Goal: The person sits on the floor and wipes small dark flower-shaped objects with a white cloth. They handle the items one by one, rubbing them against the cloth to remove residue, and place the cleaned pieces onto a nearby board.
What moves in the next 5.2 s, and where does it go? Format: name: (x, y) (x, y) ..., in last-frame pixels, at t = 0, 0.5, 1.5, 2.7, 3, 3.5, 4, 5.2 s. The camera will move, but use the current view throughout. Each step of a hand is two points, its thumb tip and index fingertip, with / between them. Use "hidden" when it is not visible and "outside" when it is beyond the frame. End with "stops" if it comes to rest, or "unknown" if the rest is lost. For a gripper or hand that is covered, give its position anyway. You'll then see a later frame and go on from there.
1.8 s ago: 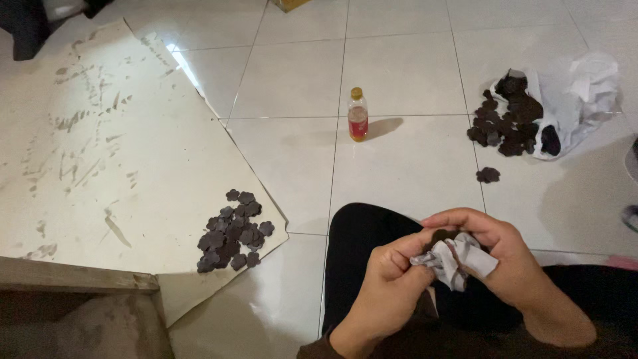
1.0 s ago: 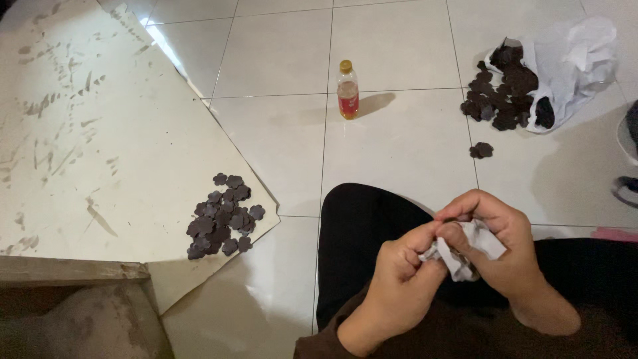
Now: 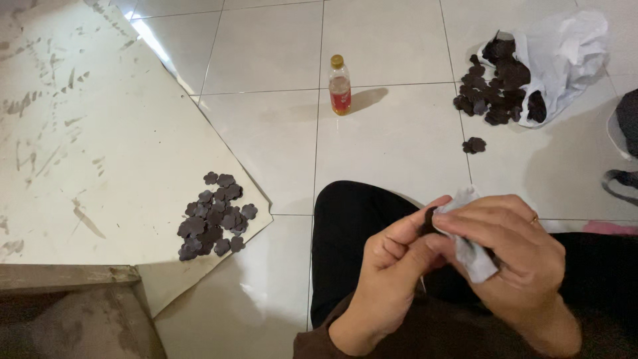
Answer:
dark flower-shaped piece: (431, 221) (442, 223) (466, 249) (441, 238) (445, 236) (439, 224) (431, 216) (451, 236)
white cloth: (467, 239) (459, 231) (475, 244) (455, 237) (455, 231) (460, 210) (468, 215) (463, 232)
left hand: (437, 237)/(447, 200) (438, 237)/(455, 209) (466, 267)/(465, 231) (440, 251)/(447, 221) (449, 249)/(455, 216) (434, 234)/(446, 203) (419, 222)/(438, 196) (455, 257)/(460, 224)
right hand: (438, 244)/(451, 212) (454, 229)/(481, 198) (475, 209)/(461, 225) (461, 215)/(441, 212) (469, 206)/(444, 210) (454, 216)/(444, 186) (475, 198)/(446, 181) (469, 224)/(452, 212)

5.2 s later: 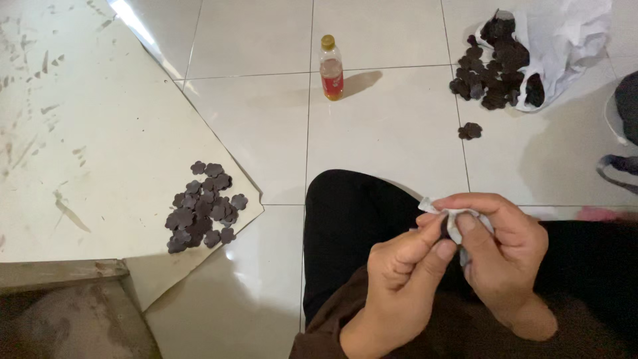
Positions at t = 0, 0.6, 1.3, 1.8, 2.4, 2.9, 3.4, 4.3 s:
dark flower-shaped piece: (446, 228) (463, 242) (424, 208) (405, 179) (410, 174) (416, 174) (414, 174) (410, 174)
white cloth: (459, 223) (472, 227) (428, 196) (416, 202) (419, 208) (423, 212) (441, 207) (416, 216)
left hand: (450, 250)/(455, 216) (459, 260)/(462, 225) (398, 231)/(424, 182) (390, 230)/(407, 167) (405, 245)/(402, 162) (415, 267)/(401, 164) (438, 275)/(421, 161) (411, 262)/(404, 167)
right hand: (465, 216)/(447, 203) (477, 217)/(457, 206) (438, 260)/(429, 189) (429, 271)/(418, 188) (444, 266)/(425, 176) (459, 259)/(437, 165) (469, 264)/(450, 158) (460, 263)/(430, 170)

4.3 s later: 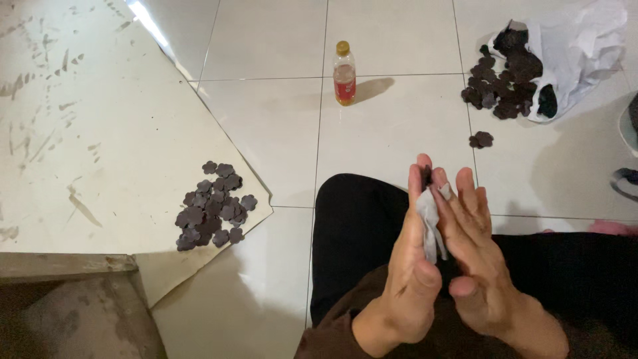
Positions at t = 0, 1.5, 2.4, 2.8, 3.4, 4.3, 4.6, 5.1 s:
dark flower-shaped piece: (426, 177) (439, 218) (441, 232) (440, 224) (439, 222) (454, 239) (453, 237) (460, 242)
white cloth: (431, 219) (468, 214) (455, 212) (505, 189) (471, 215) (456, 214) (495, 207) (468, 218)
left hand: (428, 264)/(419, 171) (449, 228)/(455, 203) (461, 234)/(467, 225) (439, 225)/(451, 210) (456, 230)/(453, 211) (465, 253)/(469, 243) (460, 248)/(466, 238) (461, 254)/(462, 249)
right hand: (474, 268)/(443, 175) (453, 224)/(463, 187) (448, 207)/(420, 198) (540, 148)/(474, 150) (458, 216)/(460, 221) (462, 215)/(460, 236) (504, 194)/(465, 192) (468, 212)/(448, 214)

